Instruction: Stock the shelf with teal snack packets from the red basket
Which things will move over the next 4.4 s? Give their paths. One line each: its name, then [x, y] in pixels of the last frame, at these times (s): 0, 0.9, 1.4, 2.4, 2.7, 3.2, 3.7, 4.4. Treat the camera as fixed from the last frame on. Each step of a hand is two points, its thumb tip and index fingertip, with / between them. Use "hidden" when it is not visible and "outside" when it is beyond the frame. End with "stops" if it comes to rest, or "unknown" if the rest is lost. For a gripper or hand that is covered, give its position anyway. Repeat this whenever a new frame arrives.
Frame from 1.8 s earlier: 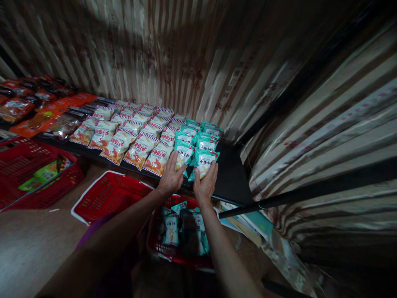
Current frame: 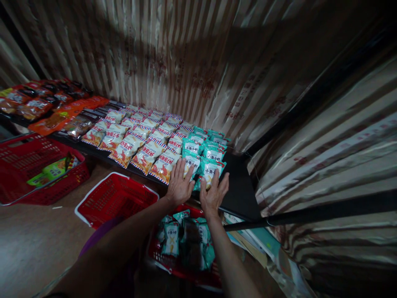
left hand: [193, 182]/[193, 166] [193, 180]/[190, 164] [191, 181]/[189, 165] [171, 185]/[166, 169] [170, 183]/[166, 168] [163, 181]/[160, 165] [126, 157]/[115, 151] [134, 157]/[125, 151]
right hand: [203, 180]/[217, 170] [201, 179]/[219, 171] [203, 182]/[217, 171] [161, 172]/[165, 163] [162, 174]/[164, 164] [168, 185]/[169, 173] [149, 176]/[148, 163] [143, 168]/[141, 157]

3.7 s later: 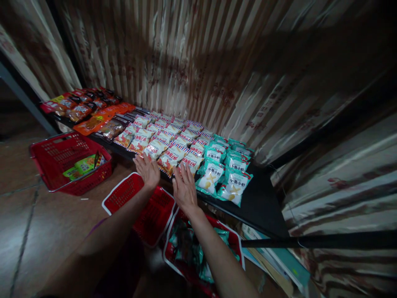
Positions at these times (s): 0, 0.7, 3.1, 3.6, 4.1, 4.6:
teal snack packet: hidden hidden [223, 253] [236, 292] outside outside
left hand: [153, 160]/[143, 154] [160, 161]/[151, 154] unknown
right hand: [176, 180]/[174, 167] [168, 172]/[166, 161] [229, 243]/[227, 239] [245, 276]/[241, 250] unknown

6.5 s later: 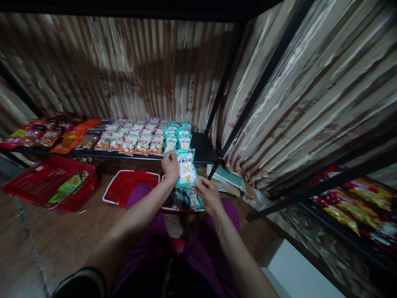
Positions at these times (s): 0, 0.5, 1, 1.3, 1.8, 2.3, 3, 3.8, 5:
teal snack packet: [185, 168] [192, 169] [199, 164] [198, 164] [199, 168] [196, 172] [203, 165] [194, 169] [191, 166]
left hand: [174, 152]/[176, 157] [180, 153]/[179, 157] [194, 168]/[189, 168] [194, 168]/[190, 167] [193, 171]/[190, 170] [192, 171]/[190, 169] [196, 176]/[198, 167] [190, 181]/[189, 170] [188, 175]/[188, 175]
right hand: [196, 180]/[196, 177] [203, 179]/[205, 177] [205, 176]/[210, 177] [202, 176]/[206, 176] [202, 171]/[203, 168] [202, 171]/[204, 169] [209, 168]/[209, 165] [207, 162]/[210, 156] [200, 171]/[201, 167]

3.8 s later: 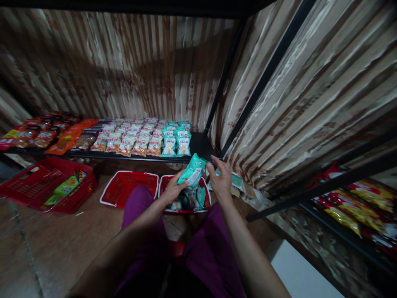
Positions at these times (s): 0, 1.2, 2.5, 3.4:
teal snack packet: [193, 171] [189, 168] [197, 175] [194, 179]
left hand: [189, 183]/[188, 171] [186, 177]/[186, 176] [185, 163]/[182, 157] [185, 161]/[184, 162]
right hand: [206, 164]/[209, 157] [198, 172]/[200, 169] [207, 185]/[209, 181] [208, 184]/[211, 185]

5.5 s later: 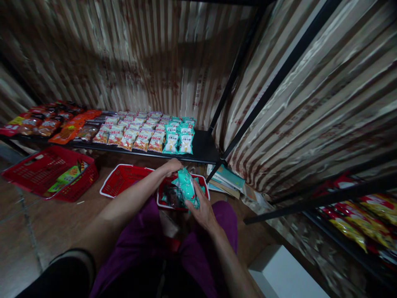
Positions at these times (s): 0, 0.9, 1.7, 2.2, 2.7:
teal snack packet: [187, 185] [192, 185] [193, 180] [193, 177] [199, 169]
right hand: [186, 201]/[193, 181] [196, 194]/[201, 181] [199, 186]/[197, 181] [197, 186]/[198, 180] [204, 177]/[206, 173]

